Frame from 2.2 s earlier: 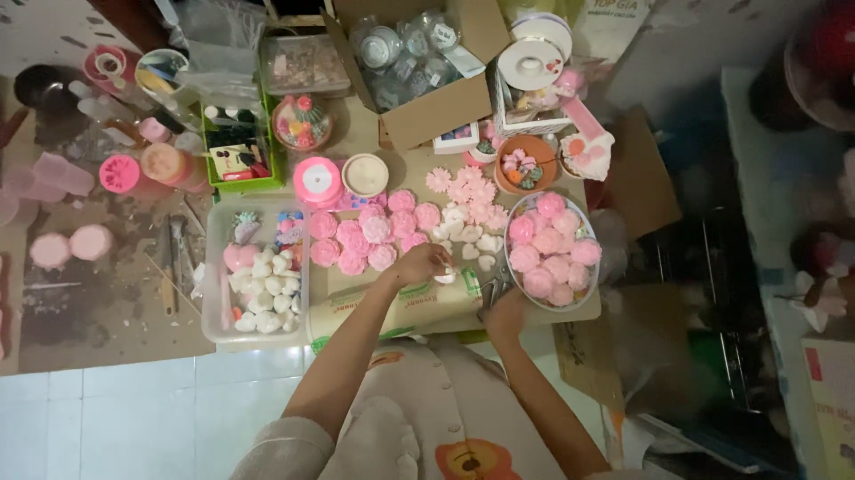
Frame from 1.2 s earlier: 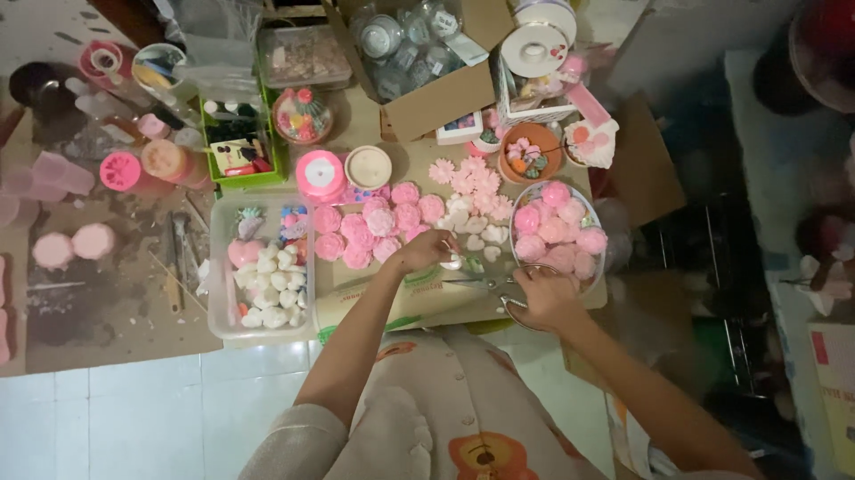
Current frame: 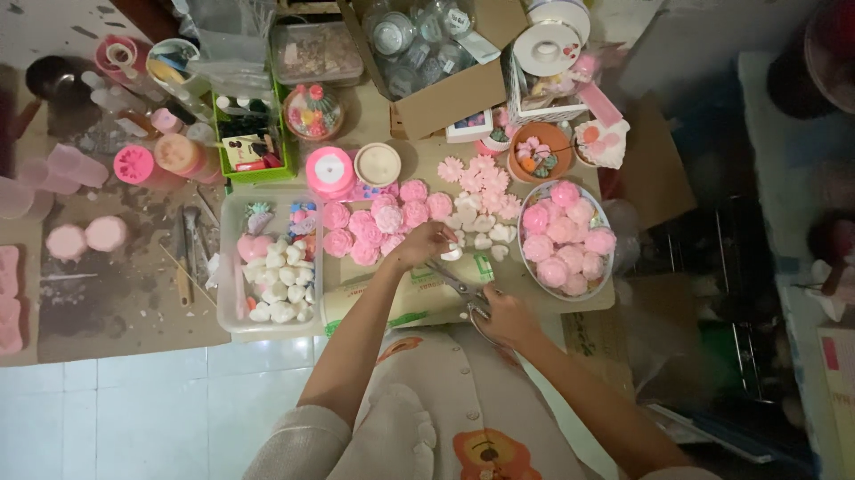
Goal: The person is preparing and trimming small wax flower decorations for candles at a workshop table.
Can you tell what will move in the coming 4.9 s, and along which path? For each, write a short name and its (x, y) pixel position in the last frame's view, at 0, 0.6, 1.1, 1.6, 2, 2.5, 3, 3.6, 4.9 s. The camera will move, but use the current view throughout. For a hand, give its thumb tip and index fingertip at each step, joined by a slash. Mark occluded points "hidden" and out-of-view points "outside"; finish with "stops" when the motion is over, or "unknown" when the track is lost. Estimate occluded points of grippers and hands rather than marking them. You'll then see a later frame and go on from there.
metal scissors: (466, 292) (474, 286) (530, 313) (514, 291) (555, 342) stops
white wax heart: (452, 252) (456, 233) (464, 223) (487, 227) (498, 226) (506, 242) (526, 271) (537, 347) (521, 298)
left hand: (450, 250)/(454, 242) (453, 229)/(455, 222) (461, 224)/(461, 215) (486, 237)/(487, 225) (493, 235)/(496, 223) (489, 238)/(509, 234) (513, 273)/(525, 265) (531, 328)/(546, 312) (515, 311)/(524, 291)
right hand: (471, 312)/(487, 287) (472, 305)/(482, 293) (520, 320)/(538, 327) (505, 290)/(520, 296) (527, 256)/(520, 245) (528, 251)/(519, 249) (531, 275)/(530, 264) (535, 337)/(546, 316) (543, 277)/(547, 279)

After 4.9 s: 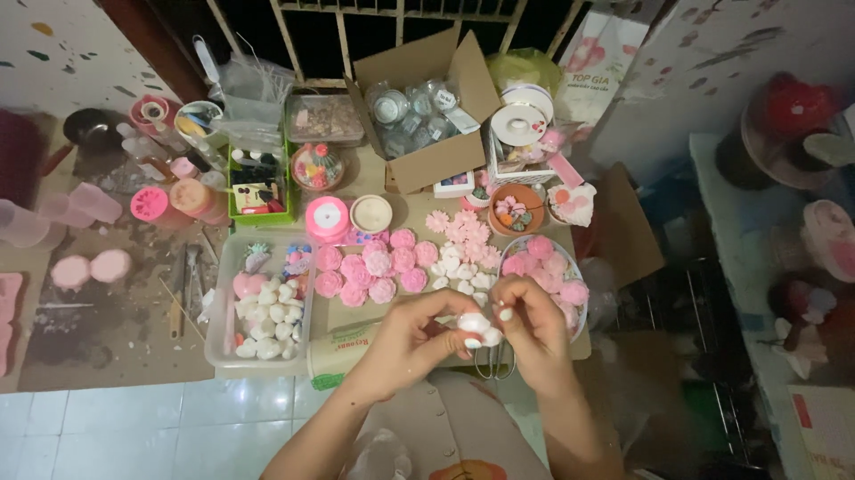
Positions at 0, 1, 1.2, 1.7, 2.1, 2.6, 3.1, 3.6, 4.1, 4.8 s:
white wax heart: (477, 327) (477, 325) (485, 312) (479, 291) (482, 305) (476, 306) (470, 285) (471, 289) (481, 303) (476, 300)
left hand: (470, 336)/(478, 319) (477, 341)/(485, 268) (482, 327)/(482, 255) (474, 305)/(472, 272) (475, 313)/(483, 292) (467, 319)/(491, 282) (468, 292)/(478, 273) (463, 290)/(471, 271) (469, 300)/(484, 284) (467, 302)/(476, 283)
right hand: (497, 309)/(501, 311) (501, 336)/(503, 315) (501, 326)/(502, 309) (493, 299)/(504, 280) (507, 281)/(513, 275) (492, 298)/(482, 290) (482, 294)/(472, 291) (500, 302)/(496, 284) (499, 305)/(504, 295) (492, 309)/(500, 298)

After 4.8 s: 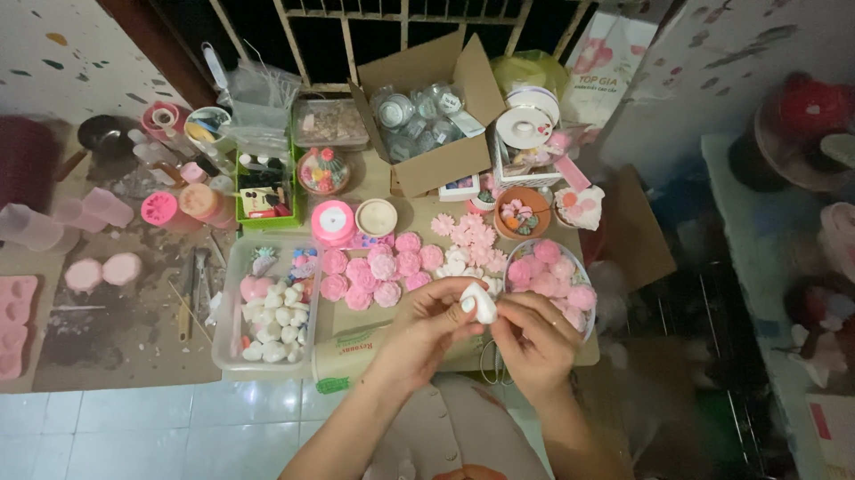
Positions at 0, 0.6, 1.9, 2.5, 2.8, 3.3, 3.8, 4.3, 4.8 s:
white wax heart: (478, 303) (407, 297) hidden hidden hidden hidden hidden hidden hidden
left hand: (469, 305)/(478, 286) (409, 298)/(408, 287) (323, 364)/(309, 356) (403, 363)/(392, 327) (419, 353)/(411, 339) (408, 326)/(410, 319) (407, 313)/(410, 307) (392, 313)/(396, 305) (374, 327)/(378, 323)
right hand: (495, 312)/(502, 301) (422, 311)/(416, 312) (467, 349)/(463, 338) (465, 354)/(460, 346) (469, 356)/(468, 342) (463, 339)/(462, 335) (456, 328)/(463, 304) (412, 321)/(412, 314) (415, 322)/(417, 316)

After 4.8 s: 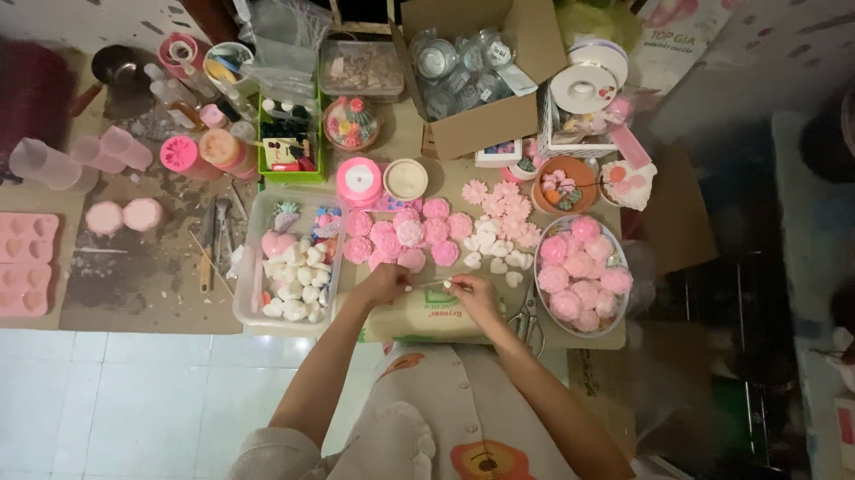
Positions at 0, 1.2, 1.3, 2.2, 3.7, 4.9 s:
white wax heart: hidden hidden (497, 244) (502, 240) (430, 286) (436, 290)
left hand: (404, 287)/(409, 283) (441, 296)/(446, 291) (441, 296)/(446, 292) (438, 294)/(441, 290) (434, 276)/(439, 270) (439, 273)/(446, 269)
right hand: (447, 286)/(449, 280) (489, 255)/(487, 252) (488, 245)/(495, 241) (516, 237)/(503, 230) (451, 263)/(440, 271) (436, 301)/(450, 261)

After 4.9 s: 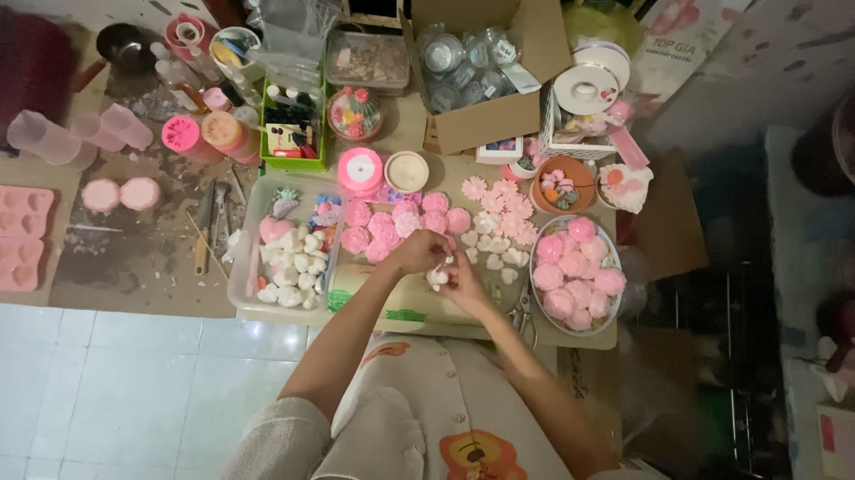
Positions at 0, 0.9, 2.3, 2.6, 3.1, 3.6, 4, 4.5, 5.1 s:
metal scissors: (522, 316) (522, 316) (522, 316) (523, 292) (526, 336) (457, 314) (479, 315) (461, 297) (430, 288)
white wax heart: (437, 276) (437, 268) (438, 267) (435, 268) (438, 264) (436, 264) (433, 261) stops
right hand: (436, 287)/(452, 249) (436, 278)/(434, 262) (447, 273)/(449, 265) (512, 306)/(515, 307) (509, 350)/(525, 361) (483, 321)/(445, 348) (471, 336)/(486, 333) (473, 330)/(488, 309) (432, 319)/(454, 299)

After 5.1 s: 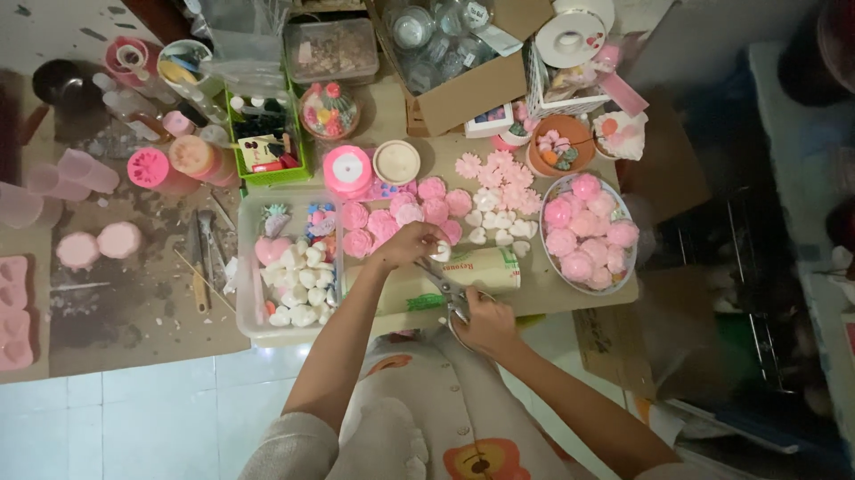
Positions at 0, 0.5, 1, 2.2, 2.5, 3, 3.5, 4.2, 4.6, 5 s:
metal scissors: (449, 289) (480, 292) (538, 280) (608, 304) stops
white wax heart: (441, 251) (436, 200) (487, 229) (545, 244) (558, 256) (565, 288) (555, 256) (552, 263) (545, 273) (559, 286)
left hand: (439, 251)/(446, 244) (437, 202)/(438, 194) (473, 221)/(479, 225) (536, 240)/(548, 229) (556, 249)/(566, 236) (567, 272)/(571, 276) (547, 254)/(549, 243) (547, 268)/(555, 250) (541, 274)/(548, 255) (553, 289)/(563, 270)
right hand: (452, 316)/(470, 291) (478, 304)/(485, 298) (525, 291)/(543, 297) (543, 247)/(554, 238) (559, 247)/(575, 240) (573, 278)/(587, 257) (585, 271)/(573, 262) (573, 257)/(561, 257) (551, 267)/(555, 259) (594, 300)/(598, 271)

